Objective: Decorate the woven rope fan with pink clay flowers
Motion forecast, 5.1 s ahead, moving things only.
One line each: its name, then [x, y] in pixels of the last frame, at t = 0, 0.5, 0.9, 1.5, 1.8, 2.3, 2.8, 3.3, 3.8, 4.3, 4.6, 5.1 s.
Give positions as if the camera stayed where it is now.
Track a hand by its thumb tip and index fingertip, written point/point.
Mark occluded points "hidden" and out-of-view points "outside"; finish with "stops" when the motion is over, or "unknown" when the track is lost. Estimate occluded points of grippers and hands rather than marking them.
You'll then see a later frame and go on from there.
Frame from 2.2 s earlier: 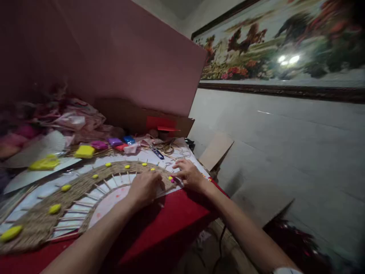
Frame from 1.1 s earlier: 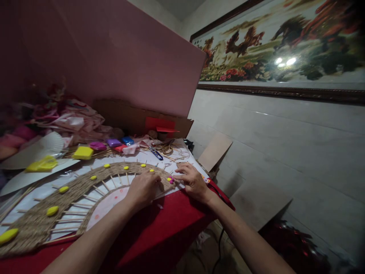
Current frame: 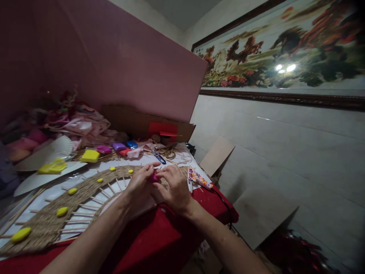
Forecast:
pink clay lump: [154, 177] [158, 174] [158, 172] [160, 176] [159, 175] [158, 177] [153, 179] [153, 180] [152, 181] [151, 183] [151, 185] [151, 186]
left hand: [157, 166]/[159, 163] [165, 173]/[161, 171] [165, 174]/[161, 175] [163, 170]/[161, 174] [164, 171]/[161, 174] [165, 173]/[162, 175] [161, 169]/[162, 175] [165, 177]/[162, 181] [163, 172]/[160, 175] [161, 167]/[160, 172] [164, 172]/[162, 172] [164, 171]/[163, 174]
right hand: [155, 184]/[155, 177] [163, 177]/[161, 175] [163, 177]/[162, 180] [163, 177]/[163, 177] [164, 176]/[163, 177] [165, 178]/[164, 180] [167, 174]/[165, 173] [161, 178]/[166, 180] [174, 169]/[175, 174] [188, 170]/[188, 173] [181, 173]/[178, 177] [178, 175]/[176, 181]

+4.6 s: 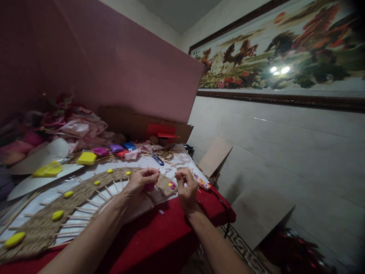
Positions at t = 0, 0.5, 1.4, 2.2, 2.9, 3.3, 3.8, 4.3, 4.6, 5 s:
small pink clay petal: hidden [159, 174] hidden hidden [170, 182] hidden hidden hidden hidden [174, 183]
left hand: [161, 173]/[159, 173] [161, 172]/[161, 175] [167, 176]/[166, 174] [169, 181]/[169, 180] [162, 179]/[169, 180] [166, 186]/[169, 185] [162, 185]/[168, 184] [166, 186]/[168, 185] [167, 187]/[169, 187] [162, 185]/[167, 186]

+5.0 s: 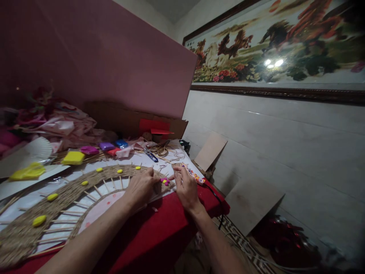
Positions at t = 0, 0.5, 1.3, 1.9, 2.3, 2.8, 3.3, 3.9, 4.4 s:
pink clay lump: hidden hidden hidden [139, 178] [145, 174] [152, 171] [154, 172] [151, 174] [151, 173]
left hand: [155, 183]/[160, 183] [156, 184]/[161, 185] [154, 185]/[160, 185] [134, 151]/[150, 157] [138, 153]/[151, 159] [154, 167]/[152, 167] [155, 169]/[153, 168] [155, 168]/[154, 172] [154, 172]/[151, 172]
right hand: [175, 173]/[172, 168] [171, 179]/[169, 174] [171, 181]/[168, 175] [148, 179]/[149, 172] [145, 178]/[146, 172] [153, 171]/[154, 168] [154, 172]/[153, 172] [154, 172]/[153, 173] [153, 174]/[152, 175]

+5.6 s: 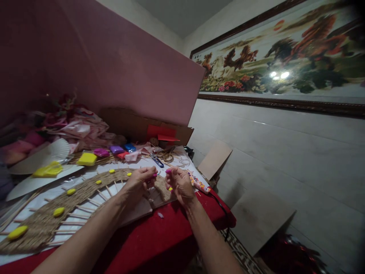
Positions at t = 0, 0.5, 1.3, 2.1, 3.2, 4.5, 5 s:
small pink clay petal: [169, 172] [164, 174] [161, 178] hidden [162, 176] stops
left hand: [159, 170]/[157, 173] [165, 174]/[164, 178] [163, 177]/[163, 174] [161, 169]/[158, 179] [163, 173]/[158, 181] stops
right hand: [172, 170]/[168, 172] [163, 176]/[167, 177] [174, 169]/[172, 176] [165, 175]/[163, 176] stops

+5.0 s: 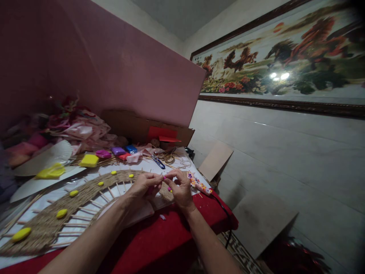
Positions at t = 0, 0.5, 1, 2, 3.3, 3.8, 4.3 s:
small pink clay petal: [165, 179] [170, 189] stops
left hand: [165, 175]/[160, 184] [167, 188]/[168, 192] [171, 190]/[170, 196] [171, 189]/[172, 192] [164, 193]/[165, 199] [163, 194]/[165, 200] [168, 195]/[168, 200]
right hand: [165, 179]/[165, 180] [186, 177]/[184, 181] [191, 179]/[188, 182] [191, 180]/[187, 182] [175, 199]/[166, 192] [176, 199]/[169, 192] [177, 196]/[170, 193]

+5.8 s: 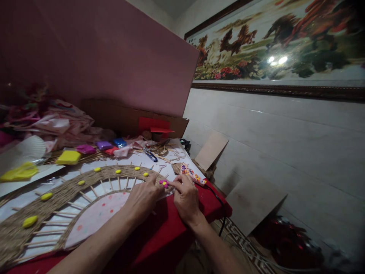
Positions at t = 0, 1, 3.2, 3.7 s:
pink clay lump: hidden hidden [122, 162] [136, 172]
left hand: [157, 195]/[162, 190] [148, 186]/[149, 191] [136, 159]/[131, 156] [145, 164]/[142, 164]
right hand: [177, 186]/[166, 182] [167, 193]/[156, 191] [169, 158]/[169, 164] [149, 168]/[146, 168]

